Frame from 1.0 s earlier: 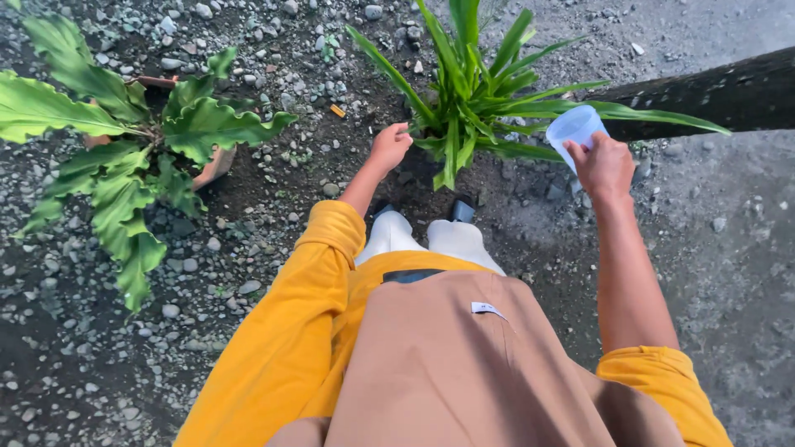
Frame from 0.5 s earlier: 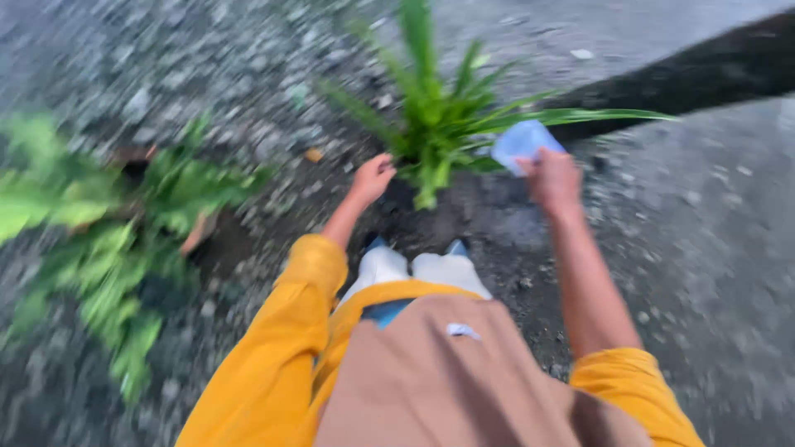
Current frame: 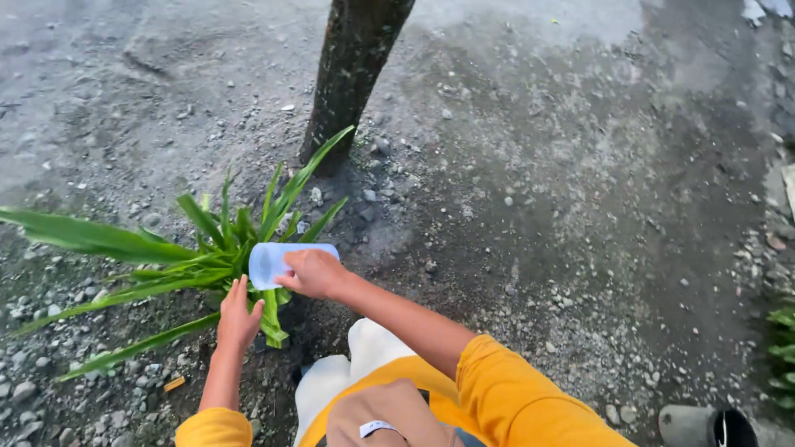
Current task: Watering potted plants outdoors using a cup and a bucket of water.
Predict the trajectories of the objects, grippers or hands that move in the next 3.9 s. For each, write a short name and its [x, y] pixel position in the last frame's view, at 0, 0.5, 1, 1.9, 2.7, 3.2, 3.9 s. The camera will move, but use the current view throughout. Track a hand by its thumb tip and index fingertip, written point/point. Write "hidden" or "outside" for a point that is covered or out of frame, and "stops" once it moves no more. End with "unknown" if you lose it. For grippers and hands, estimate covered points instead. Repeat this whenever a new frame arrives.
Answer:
translucent blue plastic cup: [292, 264] [296, 262] [272, 259] [266, 231] [288, 218] [252, 222] [289, 233]
left hand: [264, 302]/[246, 277] [269, 306]/[265, 293] [250, 306]/[249, 308] [208, 306]/[210, 293] [202, 418]/[198, 404] outside/[192, 438] [210, 419]/[202, 407]
right hand: [279, 281]/[296, 272] [286, 281]/[297, 273] [264, 287]/[267, 282] [268, 249]/[281, 239] [288, 238]/[297, 229] [258, 231]/[270, 223] [293, 246]/[307, 236]

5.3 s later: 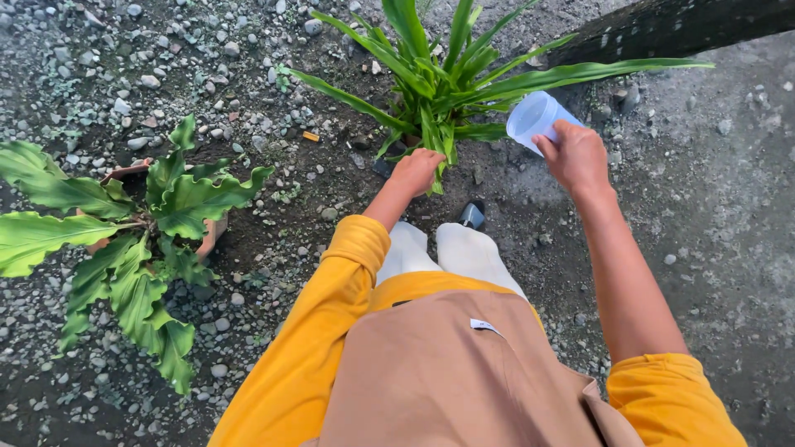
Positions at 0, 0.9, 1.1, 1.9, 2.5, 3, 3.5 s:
translucent blue plastic cup: [544, 124] [526, 119] [521, 141] [532, 150] [543, 135] [553, 124] [564, 115]
left hand: [431, 174]/[442, 157] [429, 188]/[439, 168] [444, 201]/[439, 169] [442, 188]/[433, 172] stops
right hand: [538, 141]/[558, 146] [521, 131]/[542, 135] [517, 153]/[537, 159] [507, 168]/[524, 168] [519, 152]/[536, 153] [528, 142]/[544, 142] [533, 136]/[546, 134]

